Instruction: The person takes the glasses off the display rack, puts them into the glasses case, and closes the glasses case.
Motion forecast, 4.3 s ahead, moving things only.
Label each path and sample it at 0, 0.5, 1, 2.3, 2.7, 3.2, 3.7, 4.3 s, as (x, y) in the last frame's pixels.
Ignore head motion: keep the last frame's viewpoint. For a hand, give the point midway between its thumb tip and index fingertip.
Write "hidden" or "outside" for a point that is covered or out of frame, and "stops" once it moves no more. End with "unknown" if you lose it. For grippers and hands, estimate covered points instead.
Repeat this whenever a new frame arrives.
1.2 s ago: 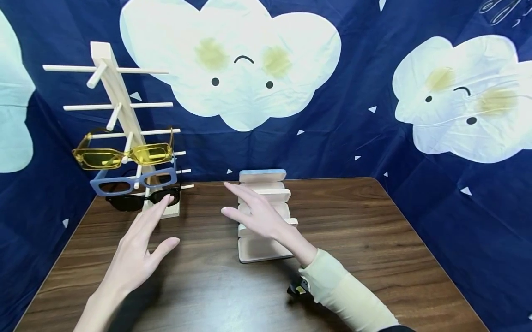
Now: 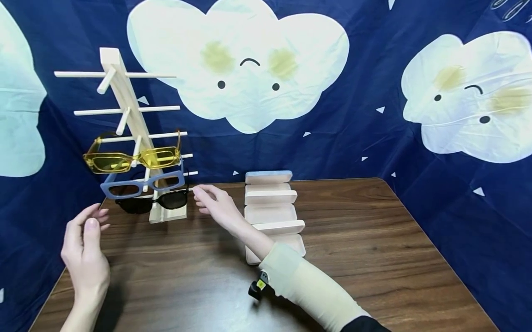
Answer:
black sunglasses: (154, 200) (154, 200) (154, 201) (157, 218) (169, 223) (191, 222) (222, 218) (254, 215)
left hand: (84, 215) (96, 204) (112, 199) (108, 220) (120, 229) (142, 228) (178, 221) (211, 214)
right hand: (185, 188) (181, 189) (176, 190) (180, 201) (191, 205) (210, 205) (240, 202) (270, 202)

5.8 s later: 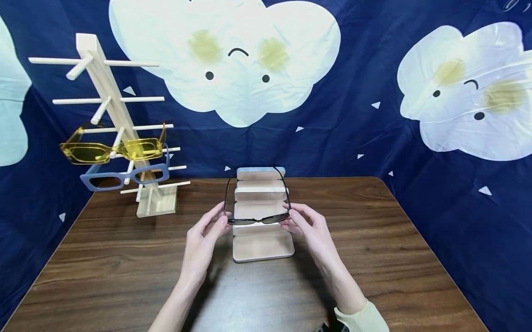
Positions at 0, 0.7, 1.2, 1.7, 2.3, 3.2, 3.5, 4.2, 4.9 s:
left hand: (216, 211) (216, 212) (218, 213) (219, 214) (219, 215) (225, 218) (226, 219) stops

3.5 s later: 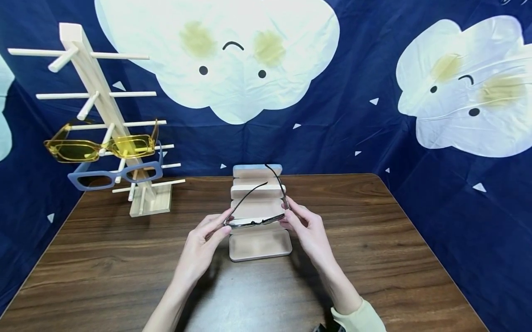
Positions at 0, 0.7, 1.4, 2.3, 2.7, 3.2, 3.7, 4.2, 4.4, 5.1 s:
black sunglasses: (257, 222) (257, 223) (257, 224) (256, 228) (258, 230) (260, 238) stops
left hand: (223, 218) (223, 219) (224, 222) (220, 223) (221, 226) (225, 233) (228, 239) stops
right hand: (278, 205) (277, 206) (276, 208) (273, 217) (274, 219) (277, 228) (278, 232) stops

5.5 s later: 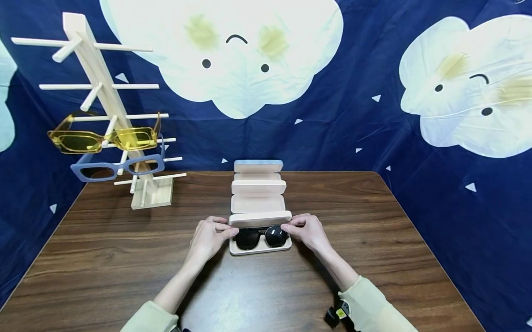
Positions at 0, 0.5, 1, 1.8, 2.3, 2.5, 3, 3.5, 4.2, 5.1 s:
left hand: (228, 231) (227, 231) (227, 233) (226, 230) (227, 231) (226, 232) (226, 233) (221, 218) (224, 225) (231, 224)
right hand: (277, 228) (278, 229) (277, 230) (279, 229) (278, 230) (279, 229) (280, 227) (284, 219) (280, 218) (278, 221)

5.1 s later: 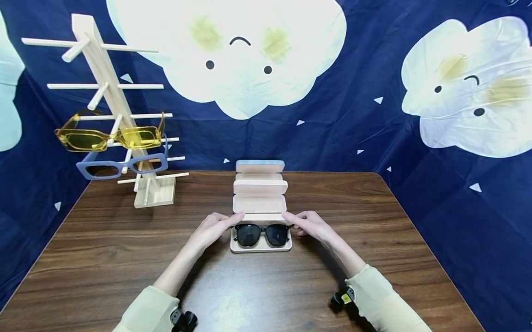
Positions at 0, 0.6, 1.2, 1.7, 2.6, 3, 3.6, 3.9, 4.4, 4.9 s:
white glasses case: (262, 231) (261, 233) (261, 233) (261, 235) (262, 238) (262, 238) (261, 240) (259, 241) (244, 241) (244, 241)
left hand: (233, 223) (234, 224) (232, 227) (231, 228) (232, 239) (232, 239) (232, 239) (232, 239) (222, 226) (200, 215)
right hand: (279, 221) (279, 226) (279, 230) (278, 231) (277, 239) (277, 241) (277, 241) (277, 235) (277, 218) (268, 205)

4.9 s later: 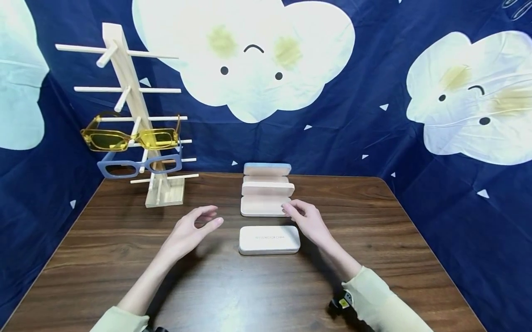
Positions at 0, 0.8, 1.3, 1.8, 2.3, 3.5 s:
left hand: (211, 215) (163, 203) (134, 198) (107, 184) (92, 171) (93, 166)
right hand: (276, 207) (242, 193) (219, 184) (202, 174) (185, 167) (169, 161)

